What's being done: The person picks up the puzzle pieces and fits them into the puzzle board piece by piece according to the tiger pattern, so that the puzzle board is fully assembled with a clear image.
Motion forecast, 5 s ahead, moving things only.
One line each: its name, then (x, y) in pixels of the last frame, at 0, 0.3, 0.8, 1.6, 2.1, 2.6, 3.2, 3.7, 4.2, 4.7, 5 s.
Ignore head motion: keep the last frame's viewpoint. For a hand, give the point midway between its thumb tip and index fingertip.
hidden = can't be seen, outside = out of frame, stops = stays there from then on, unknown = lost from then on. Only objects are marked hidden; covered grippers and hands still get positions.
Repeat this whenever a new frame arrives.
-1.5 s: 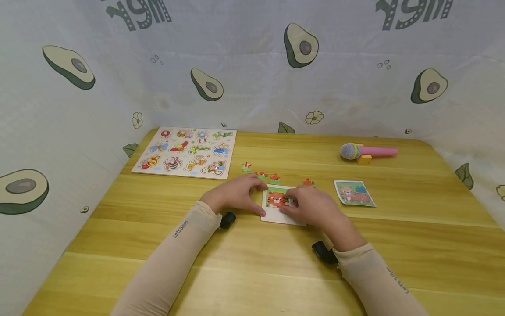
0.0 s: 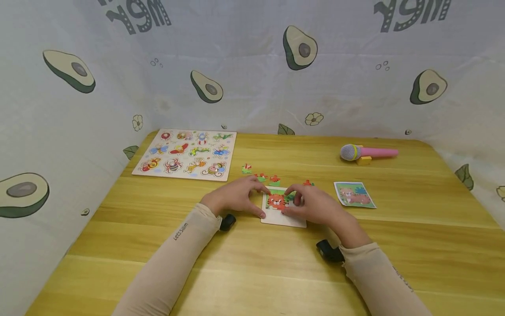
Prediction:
red tiger back puzzle piece: (308, 183) (308, 183) (309, 186) (309, 188) (309, 190) (304, 193) (295, 205) stops
right hand: (294, 205) (312, 193) (319, 188) (320, 191) (320, 193) (315, 195) (304, 207) stops

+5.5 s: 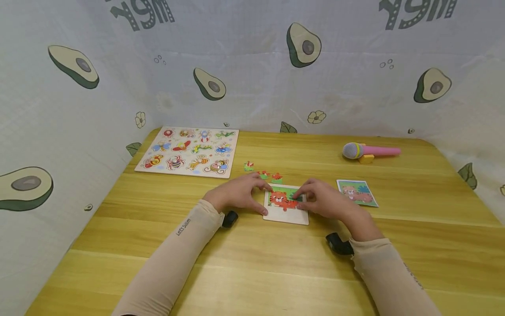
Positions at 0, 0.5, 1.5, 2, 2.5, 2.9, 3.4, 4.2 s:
green corner puzzle piece with tiger chest: (249, 166) (249, 166) (249, 166) (249, 167) (250, 168) (250, 167) (249, 168) (271, 197)

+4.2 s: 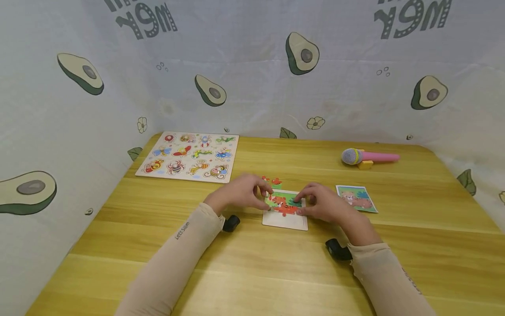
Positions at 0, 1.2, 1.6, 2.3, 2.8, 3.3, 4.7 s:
green corner puzzle piece with tiger chest: (270, 201) (272, 215) stops
left hand: (280, 204) (282, 218) (282, 218) (283, 219) (284, 219) (285, 220) (276, 214)

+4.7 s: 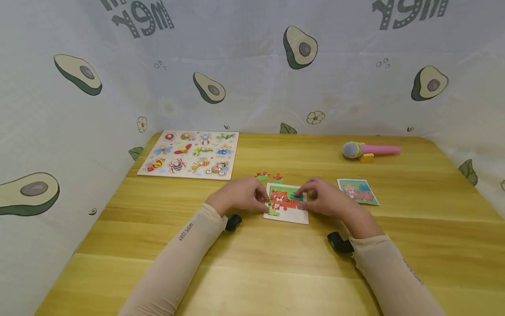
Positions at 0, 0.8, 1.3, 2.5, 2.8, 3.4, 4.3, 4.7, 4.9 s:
red and green tiger front legs puzzle piece: (263, 176) (264, 177) (264, 177) (283, 210) (284, 211) stops
left hand: (278, 210) (270, 178) (270, 179) (289, 212) (290, 215) (293, 216) (292, 216) (295, 214) (298, 214)

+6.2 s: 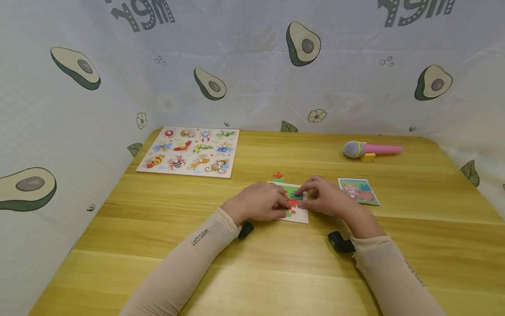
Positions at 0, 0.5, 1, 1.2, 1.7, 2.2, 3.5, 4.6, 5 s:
red and green tiger hind legs puzzle piece: (278, 176) (278, 176) (278, 176) (278, 176) (278, 176) (278, 176) (279, 176) (280, 174) (288, 170)
left hand: (298, 214) (296, 215) (295, 212) (292, 203) (293, 211) (292, 211) (281, 200) stops
right hand: (307, 202) (307, 202) (307, 202) (307, 202) (307, 201) (305, 202) (291, 177) (291, 173) (299, 167)

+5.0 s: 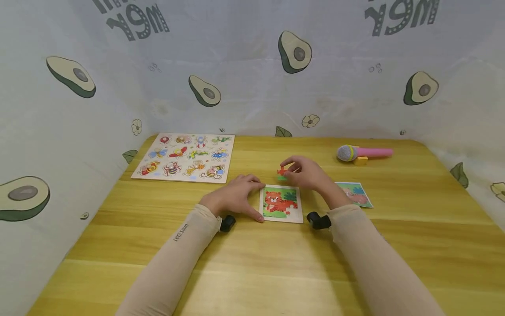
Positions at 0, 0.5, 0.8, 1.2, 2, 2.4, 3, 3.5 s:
red and green tiger hind legs puzzle piece: (282, 174) (291, 187) (293, 197) (292, 208) stops
right hand: (293, 171) (303, 186) (306, 195) (305, 205) (304, 209) (302, 211) (300, 212) (301, 208)

